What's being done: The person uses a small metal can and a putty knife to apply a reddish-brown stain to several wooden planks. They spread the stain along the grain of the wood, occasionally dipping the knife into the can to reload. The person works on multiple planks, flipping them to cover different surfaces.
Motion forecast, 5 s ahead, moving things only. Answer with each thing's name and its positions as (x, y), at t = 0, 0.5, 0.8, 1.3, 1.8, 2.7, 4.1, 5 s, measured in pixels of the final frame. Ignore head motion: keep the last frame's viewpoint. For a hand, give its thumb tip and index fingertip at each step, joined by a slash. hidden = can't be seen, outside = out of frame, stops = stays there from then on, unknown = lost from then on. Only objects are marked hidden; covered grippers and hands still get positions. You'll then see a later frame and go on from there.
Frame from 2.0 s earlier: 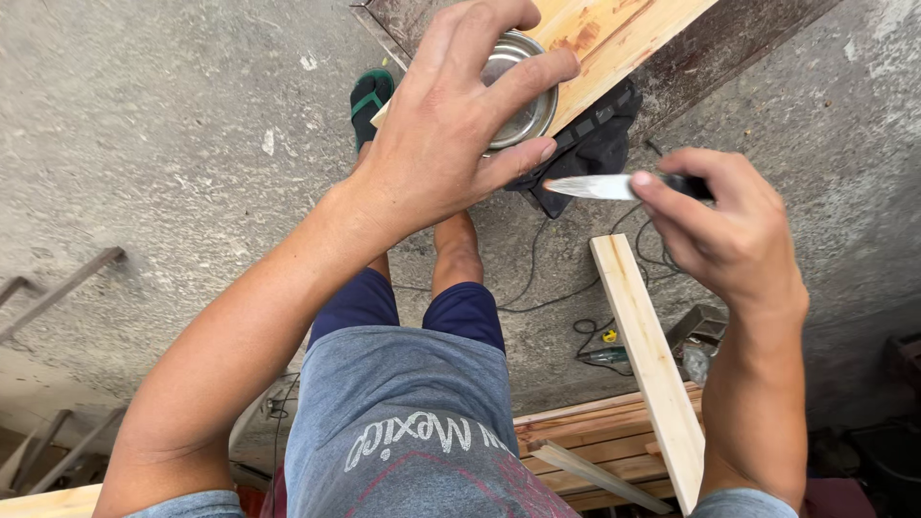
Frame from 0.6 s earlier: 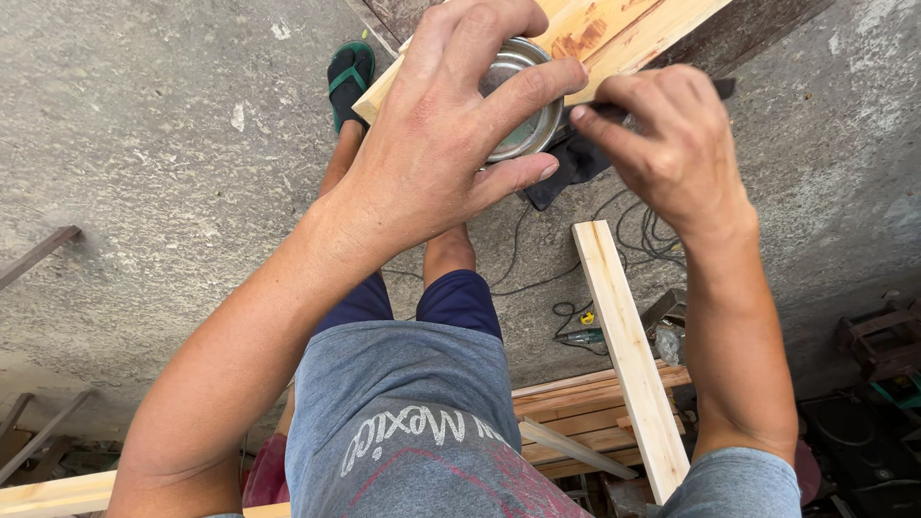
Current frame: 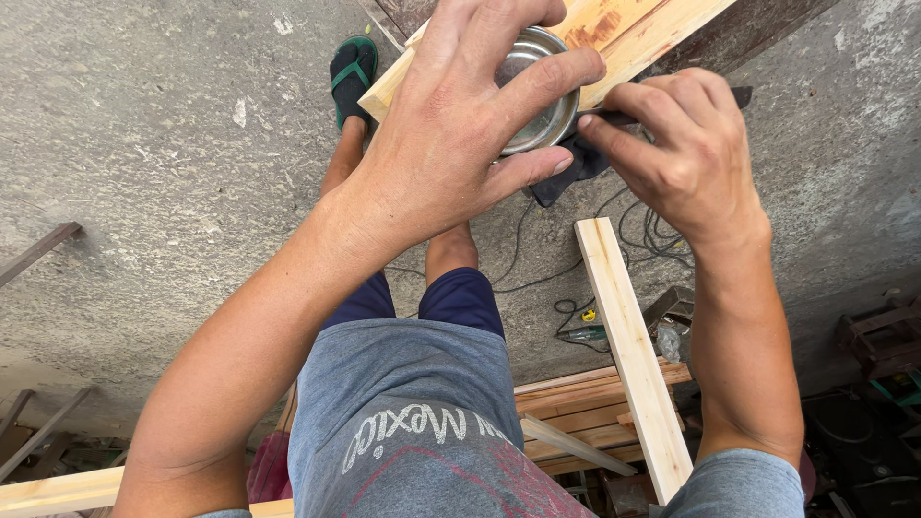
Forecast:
small metal can of wood filler: (527, 92) (534, 86) (541, 88) (535, 89) (534, 98) (562, 107) (584, 147) (604, 259)
round metal can lid: (524, 89) (529, 84) (534, 86) (526, 88) (522, 96) (541, 99) (566, 128) (573, 233)
metal putty knife: (640, 107) (695, 81) (651, 109) (677, 58) hidden hidden (554, 277) (618, 396)
left hand: (546, 167)/(579, 71) (550, 165)/(588, 67) (553, 165)/(594, 62) (547, 166)/(593, 65) (543, 171)/(592, 75) (566, 169)/(614, 83) (597, 193)/(649, 129) (604, 273)/(622, 221)
right hand: (590, 130)/(577, 121) (677, 104)/(659, 95) (606, 132)/(589, 123) (649, 81)/(643, 78) (832, 18)/(829, 46) (702, 127)/(719, 85) (562, 299)/(569, 283) (621, 394)/(626, 389)

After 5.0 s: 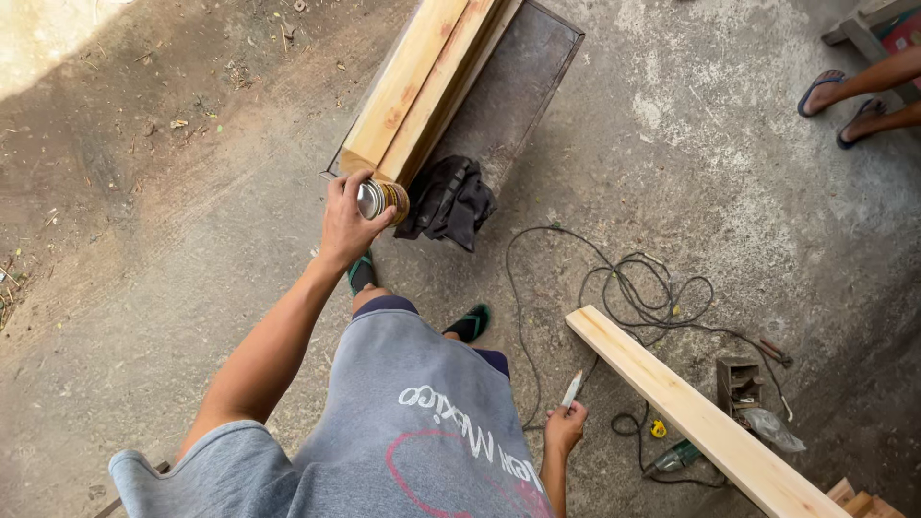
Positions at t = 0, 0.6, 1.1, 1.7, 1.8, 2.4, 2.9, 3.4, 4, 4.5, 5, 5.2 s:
small metal can of wood filler: (384, 201) (448, 202) (457, 172) (463, 150) (469, 153) (487, 143) stops
round metal can lid: (370, 200) (442, 200) (451, 170) (462, 148) (469, 150) (486, 140) stops
metal putty knife: (568, 399) (623, 325) (666, 262) outside outside outside outside outside outside (390, 37) (359, 113) (340, 154)
mitred wooden plank with reddish patches: (429, 58) (429, 58) (429, 58) (429, 58) (429, 58) (429, 58) (413, 61) (408, 64) (413, 74) (388, 100) (394, 138) (394, 138)
left hand: (392, 211)/(367, 171) (460, 209)/(432, 174) (469, 174)/(437, 151) (481, 146)/(446, 139) (485, 151)/(449, 143) (390, 251)/(385, 257) (351, 217)/(356, 219) (353, 232)/(362, 233) (331, 223)/(368, 231) (422, 116)/(383, 118) (361, 235)/(348, 260) (354, 219)/(344, 240)
right hand: (567, 392)/(574, 390) (624, 308)/(626, 302) (662, 243)/(659, 239) (639, 14)/(636, 18) outside outside outside outside outside (394, 31)/(377, 38) (364, 105)/(355, 114) (342, 147)/(337, 155)

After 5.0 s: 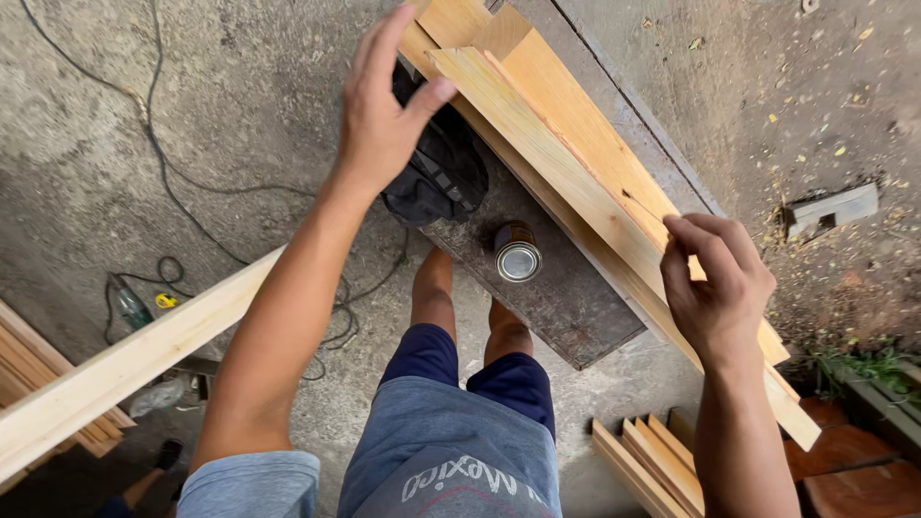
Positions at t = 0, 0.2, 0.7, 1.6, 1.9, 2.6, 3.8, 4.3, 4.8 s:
metal putty knife: (669, 223) (624, 151) (612, 117) (556, 83) (574, 58) (584, 106) (548, 95) (554, 97) (598, 88)
mitred wooden plank with reddish patches: (597, 223) (597, 223) (573, 202) (594, 223) (594, 222) (586, 223) stops
left hand: (446, 84)/(401, 5) (486, 83)/(448, 23) (492, 82)/(481, 86) (492, 140)/(484, 97) (491, 141)/(483, 98) stops
right hand: (674, 236)/(672, 221) (634, 162)/(627, 149) (621, 127)/(609, 117) (567, 101)/(547, 89) (568, 94)/(546, 83) (567, 127)/(544, 104) (560, 105)/(533, 95) (571, 112)/(542, 97) (579, 104)/(557, 98)

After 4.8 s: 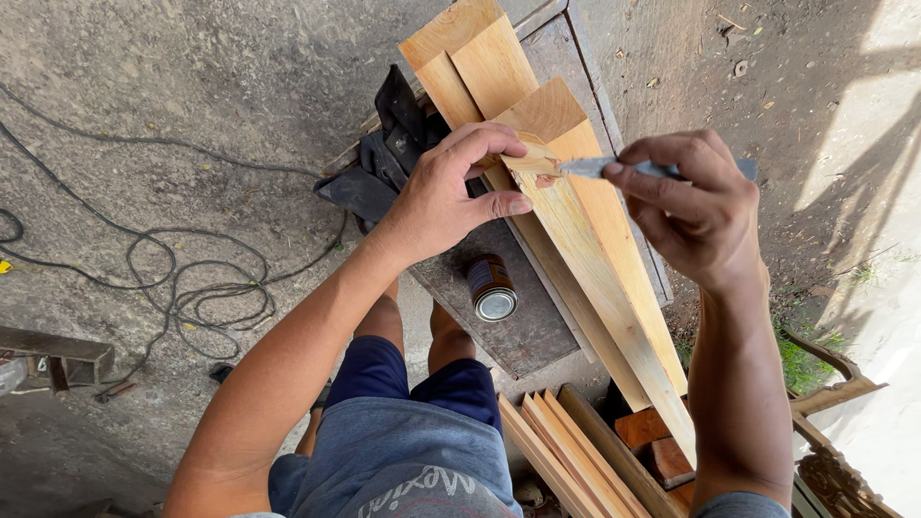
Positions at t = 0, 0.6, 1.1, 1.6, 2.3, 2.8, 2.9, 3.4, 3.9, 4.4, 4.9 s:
round metal can lid: (495, 305) (495, 305) (495, 305) (495, 305) (490, 293) (463, 291) (464, 290) (484, 302) (482, 301) (471, 293) (471, 293)
metal putty knife: (648, 170) (655, 192) (650, 190) (679, 316) (551, 379) (524, 321) (522, 316) (569, 413) (665, 366) (695, 377) (698, 367)
left hand: (527, 208)/(518, 151) (528, 205)/(519, 151) (529, 204)/(518, 151) (470, 207)/(446, 160) (474, 309)/(498, 288) (465, 295)/(453, 269) (467, 299)/(454, 272) (495, 325)/(488, 281) (483, 321)/(509, 290) (559, 298)/(597, 280) (560, 289)/(596, 273)
right hand: (622, 178)/(604, 171) (615, 207)/(599, 191) (603, 206)/(587, 190) (674, 315)/(676, 306) (554, 399)/(559, 381) (524, 337)/(519, 317) (521, 329)/(519, 315) (575, 427)/(575, 406) (666, 378)/(671, 368) (659, 371)/(661, 360) (662, 364)/(661, 352)

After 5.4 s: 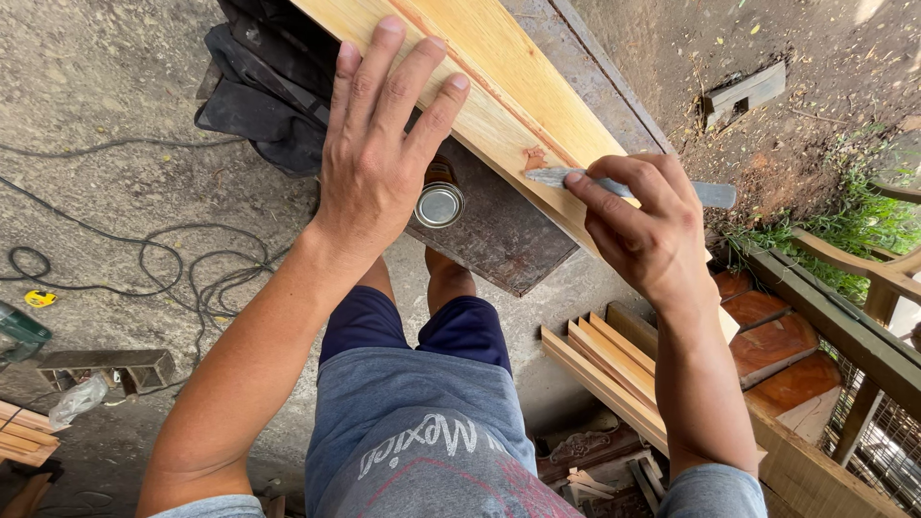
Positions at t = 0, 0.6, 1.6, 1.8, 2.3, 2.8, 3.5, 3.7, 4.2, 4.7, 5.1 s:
metal putty knife: (627, 186) (641, 149) (656, 146) (657, 147) (643, 133) (649, 130) (629, 325) (639, 320) (628, 317) (654, 307) (669, 274)
mitred wooden plank with reddish patches: (541, 155) (541, 155) (541, 155) (541, 155) (541, 155) (541, 155) (541, 155) (567, 178) (589, 198) (585, 190) (587, 184)
left hand: (437, 118)/(461, 84) (434, 115)/(461, 78) (434, 113)/(456, 79) (433, 112)/(455, 80) (428, 113)/(455, 79) (427, 111)/(448, 79) (512, 192)/(543, 132) (575, 250)/(632, 215) (601, 241)/(652, 216) (599, 233)/(650, 204) (598, 226)/(648, 197)
right hand: (586, 198)/(568, 173) (598, 164)/(578, 143) (605, 173)/(585, 156) (603, 172)/(578, 154) (589, 168)/(561, 147) (586, 163)/(563, 147) (625, 325)/(640, 319) (628, 324)/(650, 321) (616, 319)/(646, 314) (651, 311)/(676, 303) (651, 294)/(679, 280)

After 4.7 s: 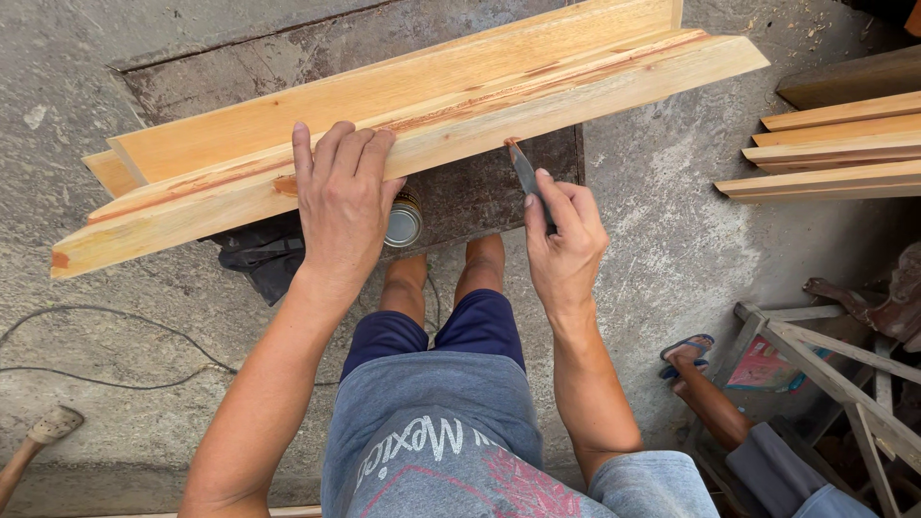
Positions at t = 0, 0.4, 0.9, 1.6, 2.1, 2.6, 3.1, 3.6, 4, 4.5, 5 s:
metal putty knife: (532, 189) (479, 159) (472, 166) (470, 149) (678, 199) (615, 115) (646, 150) (619, 171) (588, 200) (515, 201) (257, 197)
mitred wooden plank with reddish patches: (409, 145) (403, 141) (405, 141) (405, 138) (386, 142) (386, 132) (394, 140) (391, 143) (328, 107) stops
left hand: (400, 185)/(388, 131) (393, 180)/(380, 128) (394, 180)/(380, 125) (391, 179)/(377, 126) (389, 173)/(383, 123) (386, 173)/(378, 125) (389, 178)/(383, 128) (381, 192)/(347, 135) (328, 277)/(279, 256) (231, 252)/(214, 242) (173, 197)/(124, 185)
right hand: (538, 192)/(548, 165) (493, 188)/(483, 159) (483, 188)/(468, 154) (479, 178)/(466, 148) (664, 207)/(681, 187) (599, 137)/(616, 112) (646, 164)/(661, 138) (620, 178)/(628, 152) (591, 206)/(595, 189) (514, 212)/(518, 192) (267, 196)/(240, 190)

